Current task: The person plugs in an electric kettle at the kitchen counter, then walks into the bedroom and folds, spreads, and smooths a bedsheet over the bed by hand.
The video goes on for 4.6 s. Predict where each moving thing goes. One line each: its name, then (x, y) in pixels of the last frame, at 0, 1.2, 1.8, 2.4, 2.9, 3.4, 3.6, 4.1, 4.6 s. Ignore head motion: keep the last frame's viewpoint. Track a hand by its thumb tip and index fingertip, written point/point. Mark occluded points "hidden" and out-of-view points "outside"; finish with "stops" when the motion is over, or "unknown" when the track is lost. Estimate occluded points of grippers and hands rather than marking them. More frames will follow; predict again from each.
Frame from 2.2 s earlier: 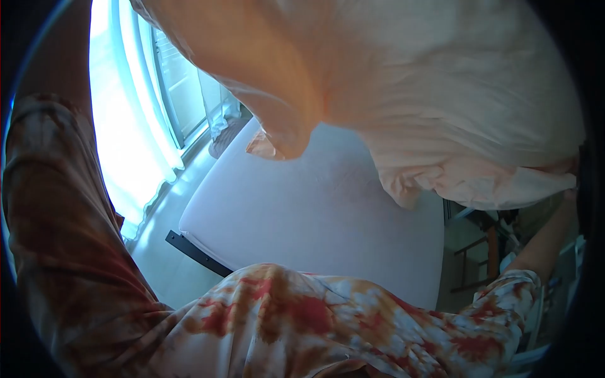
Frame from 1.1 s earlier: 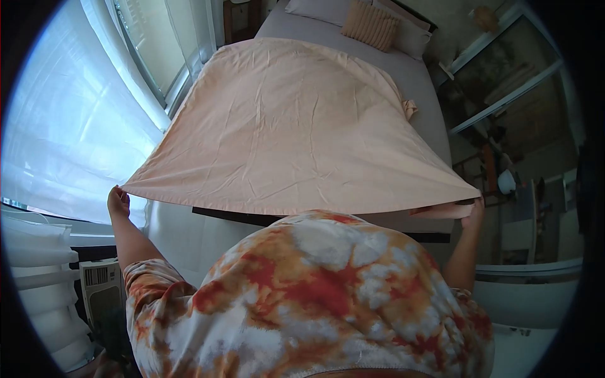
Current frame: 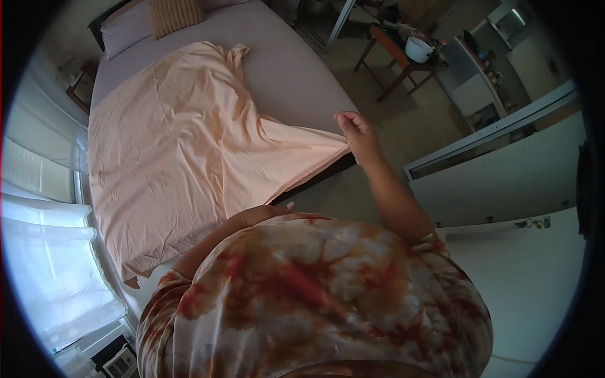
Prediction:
peach bedsheet: (184, 156) (343, 53) (359, 59) (328, 48) (308, 56) (253, 98) (263, 66) (259, 67) (260, 56)
left hand: (293, 205)/(298, 213) (391, 88)/(393, 91) (402, 106)/(401, 101) (421, 111)/(420, 108) (414, 165)/(410, 167) (391, 128)/(393, 134) (384, 107)/(386, 114) (377, 105)/(377, 111) (392, 113)/(394, 117)
right hand: (339, 116)/(334, 116) (397, 82)/(394, 82) (393, 92)/(394, 100) (328, 64)/(322, 66) (309, 30)/(304, 30) (278, 40)/(272, 41) (265, 53)/(262, 56) (279, 50)/(273, 52) (270, 31)/(266, 31)

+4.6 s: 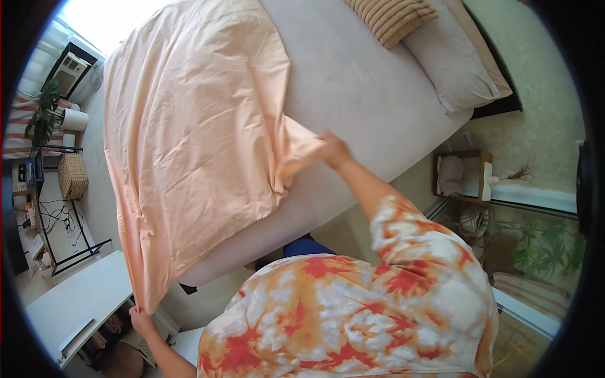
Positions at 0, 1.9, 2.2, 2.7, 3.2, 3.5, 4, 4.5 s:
peach bedsheet: (194, 132) (117, 117) hidden hidden hidden (171, 276) (201, 179) (182, 169)

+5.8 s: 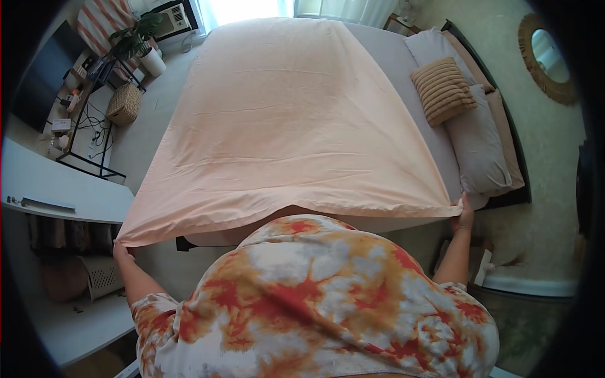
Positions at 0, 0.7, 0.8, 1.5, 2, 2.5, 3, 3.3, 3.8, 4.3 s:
peach bedsheet: (284, 128) (296, 93) (305, 70) outside outside (306, 135) (277, 189) (273, 202) (285, 192) (304, 178)
left hand: (114, 236)/(121, 233) (142, 129)/(154, 130) (97, 71)/(108, 64) unknown
right hand: (466, 189)/(460, 200) (418, 126)/(405, 132) (460, 76)/(449, 72) unknown

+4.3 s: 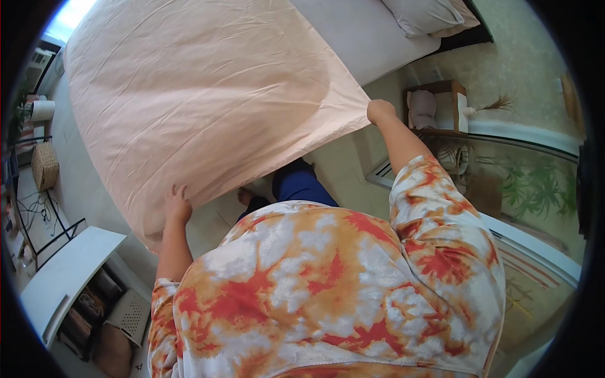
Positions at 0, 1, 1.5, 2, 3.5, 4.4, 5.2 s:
peach bedsheet: (203, 94) (228, 60) (232, 73) (236, 77) (182, 133) (111, 169) (173, 49)
left hand: (186, 200)/(184, 183) (266, 134)/(264, 118) (263, 130)/(264, 114) (273, 119)/(270, 104) (142, 229)/(133, 235) (115, 277)/(113, 265) outside
right hand: (377, 111)/(375, 110) (326, 45)/(330, 45) (343, 78)/(350, 80) (340, 60)/(342, 56) (289, 83)/(290, 68) (146, 242)/(137, 240) (140, 214)/(140, 208)

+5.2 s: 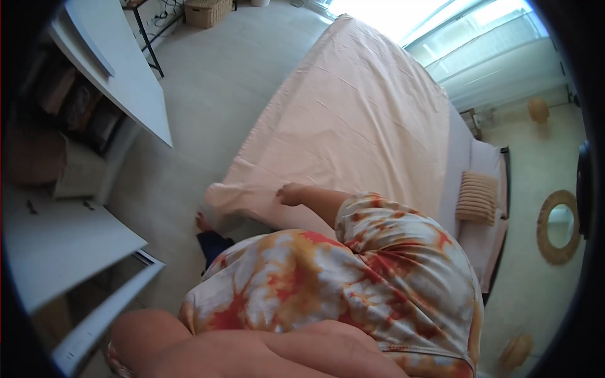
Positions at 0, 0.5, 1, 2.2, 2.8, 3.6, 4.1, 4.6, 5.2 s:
peach bedsheet: (350, 132) (350, 132) (350, 132) (350, 132) (350, 132) (350, 132) (434, 84) (448, 72) (457, 71)
left hand: outside (245, 55)/(238, 59) (198, 39)/(194, 42) outside outside (446, 74)/(444, 75) (447, 96)/(443, 94) (461, 88)/(460, 87) (475, 79)/(472, 80)
right hand: (280, 201)/(277, 195) (263, 190)/(269, 188) (303, 92)/(305, 96) (383, 13)/(386, 16) (369, 19)/(370, 25) (420, 49)/(417, 52) (429, 51)/(426, 52) (449, 70)/(446, 74) (430, 57)/(429, 59)

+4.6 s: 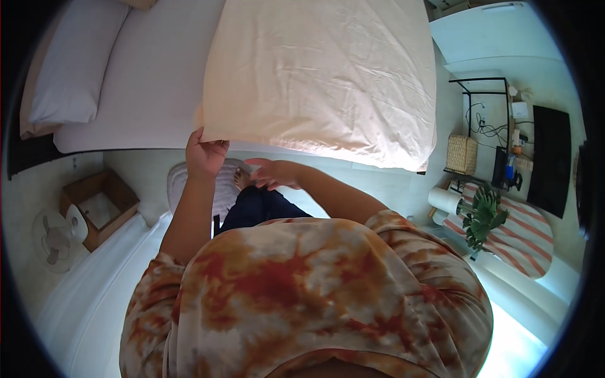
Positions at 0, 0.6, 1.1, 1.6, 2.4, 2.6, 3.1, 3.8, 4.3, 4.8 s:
peach bedsheet: (321, 76) (353, 31) (346, 42) (399, 70) (425, 82) (420, 86) (405, 61) hidden hidden hidden
left hand: (202, 122)/(209, 119) (171, 143)/(183, 133) (174, 136)/(176, 138) (162, 103)/(174, 119) (147, 89)/(123, 120) (143, 97)/(129, 123) (163, 129)/(153, 134) unknown
right hand: (256, 172)/(250, 163) (351, 133)/(346, 131) (342, 149)/(341, 152) (396, 146)/(392, 143) (451, 170)/(448, 169) (451, 178)/(446, 181) (453, 175)/(450, 178) unknown

